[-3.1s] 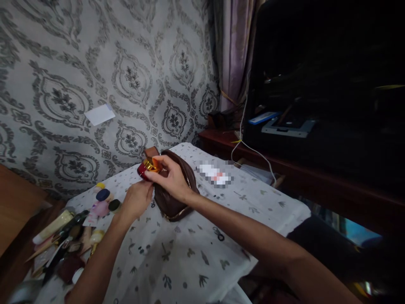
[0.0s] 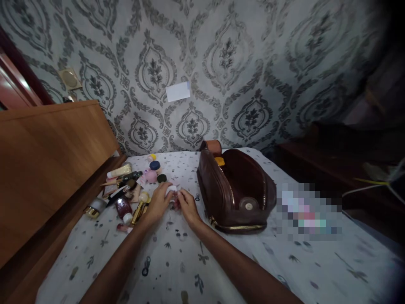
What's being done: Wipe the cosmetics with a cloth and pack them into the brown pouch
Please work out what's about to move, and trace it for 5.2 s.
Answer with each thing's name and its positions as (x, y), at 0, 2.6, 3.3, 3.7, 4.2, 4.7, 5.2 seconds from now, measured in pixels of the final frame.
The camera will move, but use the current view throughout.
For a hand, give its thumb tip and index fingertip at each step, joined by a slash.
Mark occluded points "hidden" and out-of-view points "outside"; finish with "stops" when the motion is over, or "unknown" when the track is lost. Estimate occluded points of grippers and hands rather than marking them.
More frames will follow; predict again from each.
white wiping cloth: (171, 192) hidden hidden (129, 163) (134, 166) (134, 166) (155, 206)
frosted jar with gold lid: hidden (133, 165) (133, 165) (133, 165) (135, 168) (141, 165) (164, 203)
right hand: (175, 191)/(175, 198) (169, 194)/(170, 198) (167, 195)/(169, 199) (167, 194)/(169, 199) (166, 196)/(168, 200) (165, 197)/(167, 198) (159, 211)/(166, 192)

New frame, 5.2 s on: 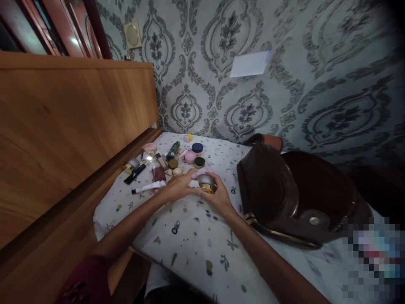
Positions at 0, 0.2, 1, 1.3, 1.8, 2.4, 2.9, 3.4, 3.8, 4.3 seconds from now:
white wiping cloth: (194, 183) (163, 186) (164, 161) (168, 159) hidden hidden hidden hidden (201, 189) (202, 194)
frosted jar with gold lid: (206, 183) (206, 184) (218, 194) (218, 193) (220, 193) (219, 192) (218, 193) (218, 195) (215, 195) (213, 198)
slim white cosmetic stick: (149, 187) hidden hidden hidden (148, 167) stops
left hand: (199, 190)/(198, 173) (167, 190)/(168, 179) (160, 163)/(163, 159) (167, 161)/(174, 154) (177, 159)/(175, 155) (184, 157)/(183, 153) (166, 170)/(174, 173) (158, 175)/(167, 173) (202, 186)/(211, 176) (212, 199)/(212, 183)
right hand: (198, 189)/(206, 173) (198, 188)/(206, 174) (208, 198)/(215, 182) (208, 199)/(214, 182) (209, 199)/(215, 182) (209, 199)/(215, 182) (208, 199)/(215, 182) (207, 200)/(214, 182) (204, 203)/(214, 182) (204, 206)/(211, 181)

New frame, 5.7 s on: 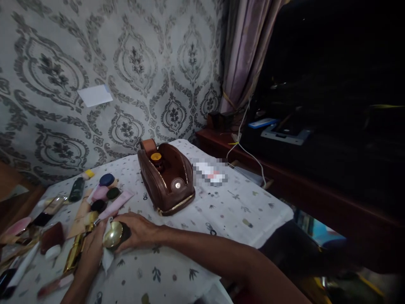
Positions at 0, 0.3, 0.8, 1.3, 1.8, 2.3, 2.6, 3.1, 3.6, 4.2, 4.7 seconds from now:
white wiping cloth: (108, 255) (109, 255) (125, 228) (113, 230) (122, 230) (116, 235) (123, 232) (116, 235) (117, 236) (122, 235) (122, 235)
frosted jar with gold lid: (115, 234) (116, 228) (124, 209) (122, 212) (126, 211) (127, 212) (128, 208) (127, 211) (127, 215) (127, 210) (131, 209)
left hand: (103, 219)/(111, 222) (104, 221)/(115, 216) (114, 223)/(114, 205) (110, 210)/(114, 208) (120, 220)/(126, 216) (116, 219)/(119, 214) (125, 224)/(130, 219) (116, 221)/(119, 215) (116, 221)/(119, 216) (122, 224)/(126, 220) (122, 223)/(122, 218)
right hand: (114, 256)/(108, 229) (112, 251)/(112, 220) (122, 214)/(126, 203) (123, 208)/(121, 205) (127, 201)/(125, 203) (127, 202)/(127, 204) (130, 198)/(125, 201) (128, 203)/(126, 206) (124, 210)/(125, 209) (126, 203)/(124, 205) (132, 202)/(127, 205)

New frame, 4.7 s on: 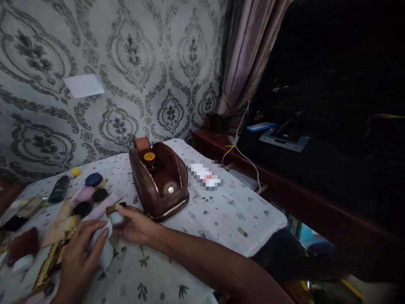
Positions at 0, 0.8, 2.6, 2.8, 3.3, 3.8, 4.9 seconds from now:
white wiping cloth: (105, 245) (107, 238) hidden (88, 240) (97, 235) (85, 269) (81, 266)
frosted jar with gold lid: (117, 215) (114, 216) (99, 237) (100, 227) (103, 228) (98, 244) (95, 241)
right hand: (118, 208)/(113, 209) (115, 212)/(112, 208) (105, 230)/(104, 224) (106, 217)/(101, 219) (103, 221)/(97, 224) (94, 239)/(103, 226) (101, 223)/(98, 228)

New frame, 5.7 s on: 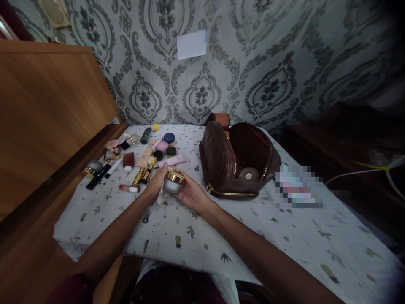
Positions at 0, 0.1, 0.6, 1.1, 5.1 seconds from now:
white wiping cloth: (161, 194) (162, 195) (164, 194) (165, 187) (183, 188)
frosted jar with gold lid: (174, 182) (175, 182) (175, 181) (173, 177) (238, 148)
left hand: (167, 161)/(176, 173) (170, 163)/(178, 174) (166, 162)/(175, 172) (165, 165)/(170, 164) (193, 189)/(192, 181)
right hand: (179, 169)/(170, 170) (181, 167)/(170, 172) (176, 175)/(174, 168) (174, 175)/(170, 170) (230, 131)/(231, 125)

